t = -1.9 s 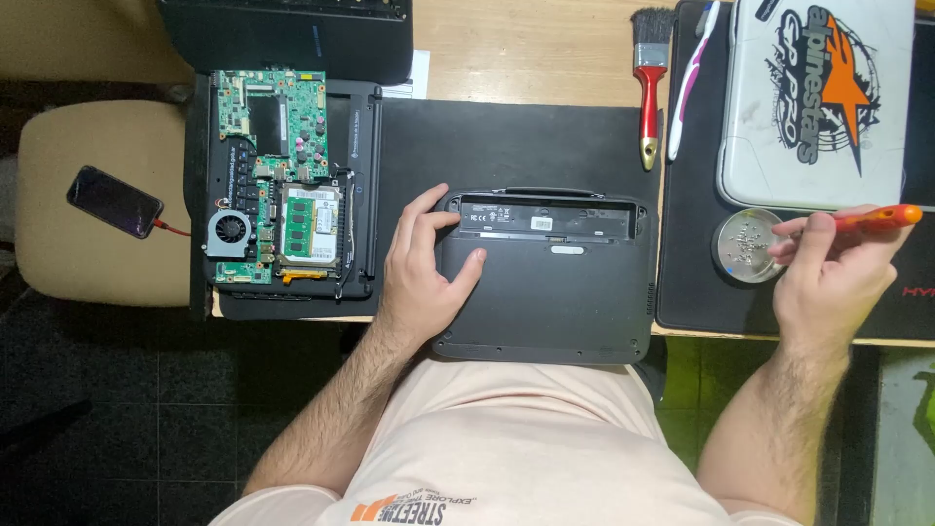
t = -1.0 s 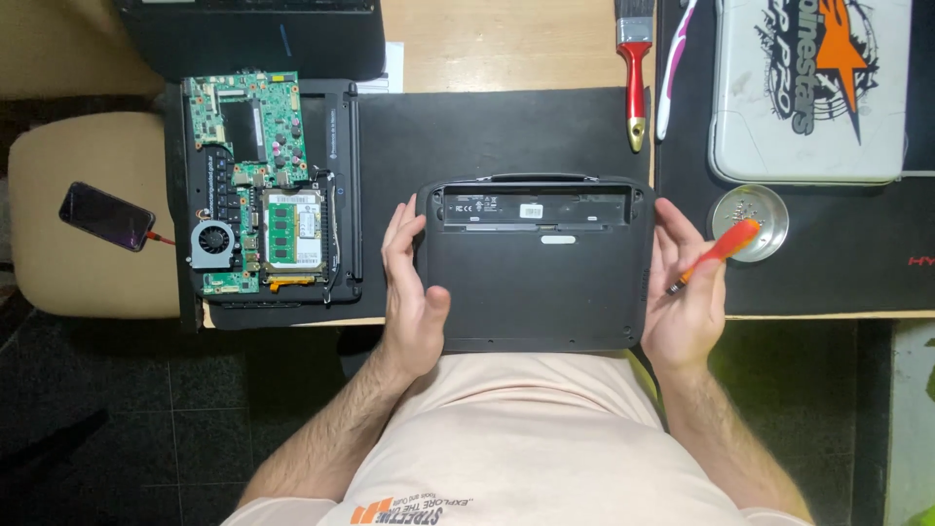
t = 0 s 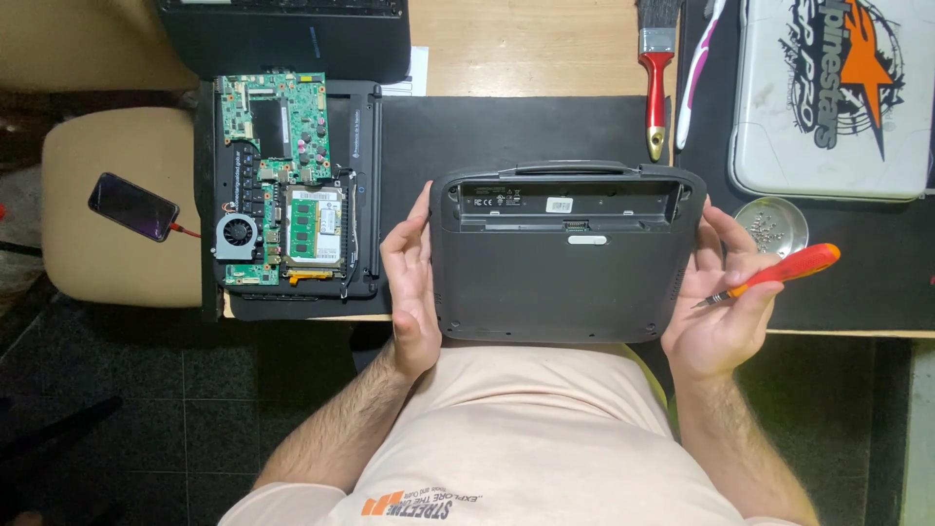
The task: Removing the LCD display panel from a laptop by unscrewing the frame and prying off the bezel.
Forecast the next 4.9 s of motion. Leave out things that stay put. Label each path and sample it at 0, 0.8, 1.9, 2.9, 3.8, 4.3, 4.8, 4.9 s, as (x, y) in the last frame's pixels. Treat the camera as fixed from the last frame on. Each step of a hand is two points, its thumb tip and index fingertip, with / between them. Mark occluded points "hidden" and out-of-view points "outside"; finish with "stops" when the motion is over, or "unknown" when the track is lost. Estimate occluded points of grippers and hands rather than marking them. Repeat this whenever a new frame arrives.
small gray and white laptop: (562, 254) (548, 243) (554, 244) (476, 197) (536, 251) (545, 252) stops
orange-red screwdriver: (776, 273) (744, 229) (741, 245) (594, 278) (670, 305) (681, 311) (687, 311) (689, 311)
left hand: (400, 321)/(426, 223) (429, 265)/(432, 194) (506, 276)/(467, 200) (385, 294)/(440, 201) (432, 282)/(424, 224) (443, 288)/(425, 237) (468, 350)/(485, 259) (473, 353)/(486, 265)
right hand: (778, 280)/(733, 283) (747, 239)/(704, 248) (731, 244)/(716, 259) (519, 314)/(572, 300) (594, 338)/(652, 248) (604, 338)/(659, 260) (609, 337)/(668, 271) (607, 335)/(664, 292)

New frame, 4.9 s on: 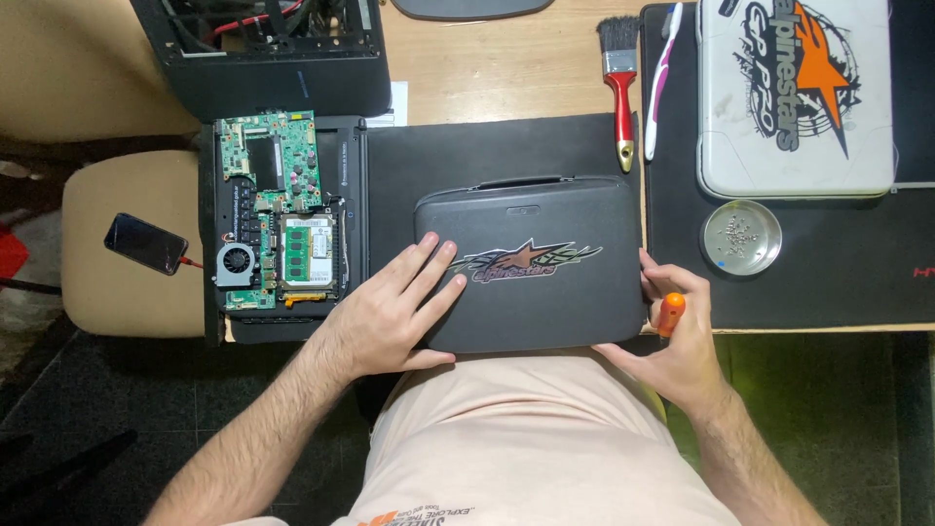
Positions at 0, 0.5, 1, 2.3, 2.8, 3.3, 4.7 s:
small gray and white laptop: (529, 264) (530, 262) (522, 203) (520, 200) (519, 200) (517, 199) (520, 217)
orange-red screwdriver: (669, 314) (679, 315) (668, 304) (676, 249) (665, 241) (667, 239) (671, 264)
left hand: (461, 364)/(469, 278) (390, 237)/(443, 197) (402, 166)/(416, 151) (465, 280)/(438, 196) (465, 279)/(460, 220) (466, 279)/(455, 218) (443, 246)/(390, 166)
right hand: (593, 342)/(644, 297) (593, 344)/(657, 321) (593, 346)/(648, 275) (645, 256)/(666, 222) (636, 249)/(691, 215) (634, 246)/(703, 212) (641, 267)/(702, 242)

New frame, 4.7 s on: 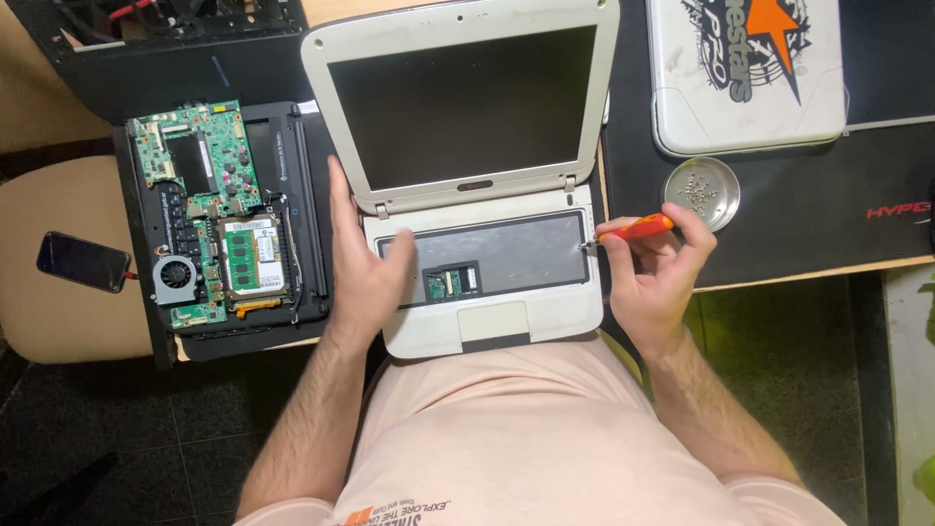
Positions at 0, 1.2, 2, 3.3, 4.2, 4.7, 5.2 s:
orange-red screwdriver: (634, 231) (621, 247) (615, 245) (633, 231) (619, 233) (613, 235) (613, 240)
left hand: (399, 236)/(329, 156) (424, 280)/(387, 193) (429, 281)/(414, 241) (419, 287)/(426, 235) (419, 286)/(434, 234) stops
right hand: (605, 237)/(663, 206) (628, 260)/(638, 228) (617, 248)/(618, 229) (640, 237)/(633, 210) (625, 239)/(620, 215) (638, 242)/(618, 197) (617, 247)/(621, 223)

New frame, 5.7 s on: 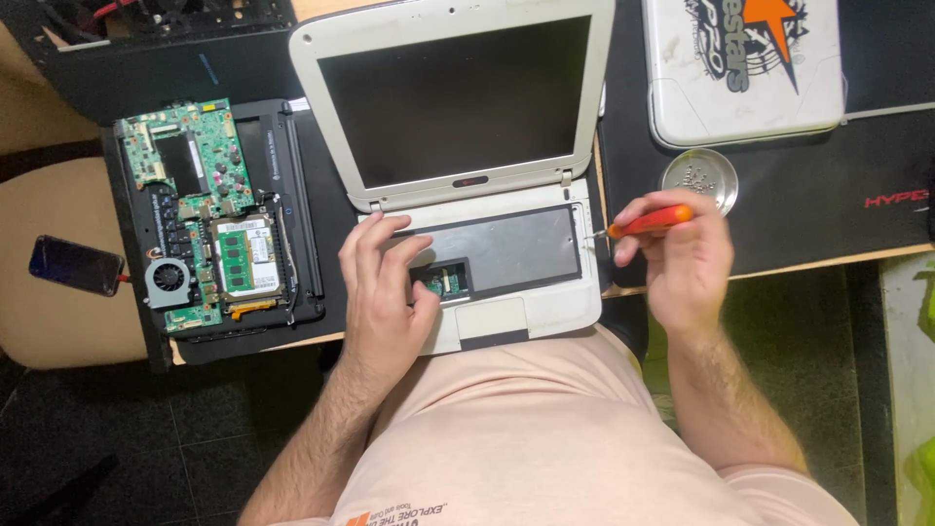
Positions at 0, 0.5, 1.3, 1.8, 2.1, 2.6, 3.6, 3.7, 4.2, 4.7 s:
small gray and white laptop: (472, 194) (474, 185) (474, 185) (501, 260) (500, 260) (502, 256) (499, 255) (502, 257) (487, 205) (483, 196)
orange-red screwdriver: (647, 222) (800, 177) (730, 200) (907, 152) outside outside (722, 239) (682, 263) (627, 289) (639, 278)
rectangular metal cover plate with cutout: (484, 256) (499, 258) (550, 223) (863, 14) (531, 15) (437, 28) (410, 16) stops
left hand: (410, 284)/(427, 238) (410, 289)/(422, 256) (412, 229)/(357, 175) (293, 221)/(371, 257) (305, 189)/(377, 209) (301, 199)/(376, 207) (361, 278)/(375, 226) (362, 281)/(383, 223) (333, 146)/(366, 186) (359, 176)/(315, 134)
right hand: (696, 222)/(656, 199) (753, 169)/(753, 174) (646, 230)/(694, 228) (875, 111)/(897, 118) (621, 14)/outside (512, 25)/outside (676, 241)/(683, 237) (623, 266)/(636, 286) (575, 285)/(610, 298) (579, 280)/(613, 296)

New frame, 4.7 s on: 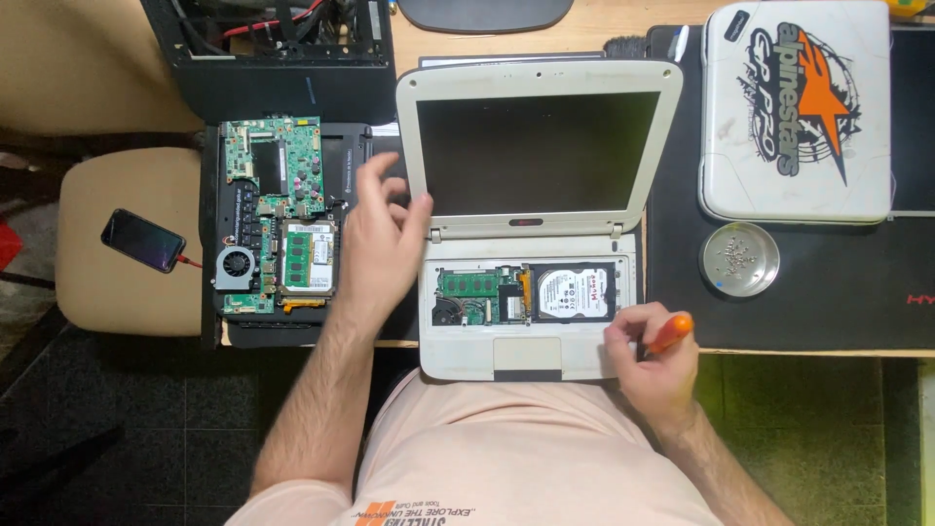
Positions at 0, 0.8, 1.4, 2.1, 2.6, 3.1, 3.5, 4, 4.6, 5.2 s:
small gray and white laptop: (529, 234) (528, 228) (524, 214) (528, 224) (522, 278) (530, 355) (526, 365) (526, 349) (526, 337) (525, 355)
orange-red screwdriver: (668, 335) (665, 284) (688, 261) (686, 230) (699, 241) (695, 313) (666, 324) (660, 308) (659, 306) (649, 299)
left hand: (424, 199)/(392, 158) (464, 275)/(422, 209) (456, 263)/(433, 213) (417, 213)/(420, 181) (401, 259)/(410, 234) (422, 329)/(436, 299) (418, 347)/(429, 318) (413, 326)/(414, 290) (413, 357)/(425, 281) (410, 382)/(423, 277)
right hand: (607, 328)/(639, 348) (596, 288)/(636, 272) (676, 268)/(655, 271) (628, 236)/(652, 240) (637, 258)/(669, 264) (635, 327)/(676, 339) (619, 344)/(654, 349) (615, 331)/(643, 277) (630, 367)/(620, 268) (623, 379)/(624, 273)

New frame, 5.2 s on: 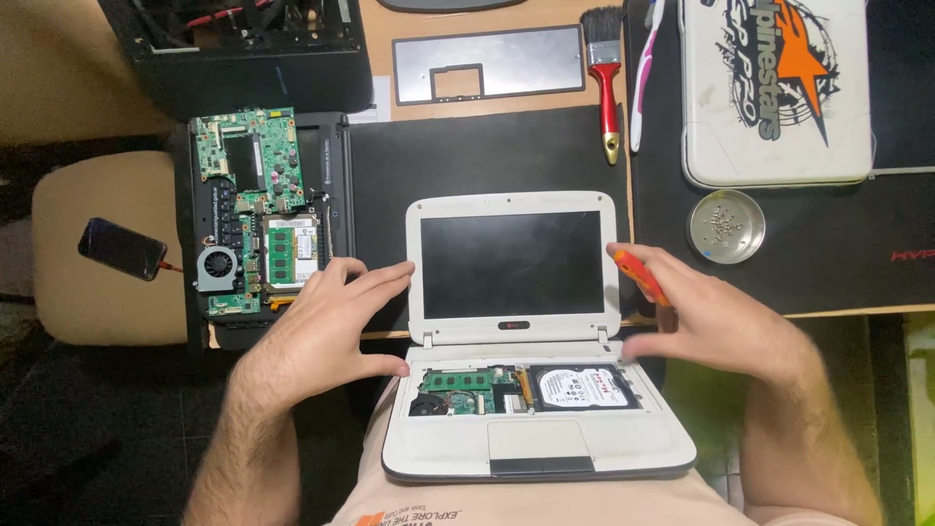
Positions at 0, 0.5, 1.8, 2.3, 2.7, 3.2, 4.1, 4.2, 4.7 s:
orange-red screwdriver: (640, 278) (641, 178) (627, 177) (639, 178) (639, 174) (635, 171) (645, 165) (636, 168) (635, 171)
left hand: (406, 377)/(412, 270) (452, 266)/(430, 229) (448, 261)/(431, 225) (442, 259)/(431, 223) (441, 260)/(433, 225) stops
right hand: (619, 358)/(613, 253) (617, 185)/(655, 146) (627, 176)/(638, 151) (661, 164)/(670, 148) (656, 161)/(655, 149) (670, 148)/(645, 152) (670, 157)/(648, 133) (660, 160)/(640, 135) (658, 166)/(640, 144)

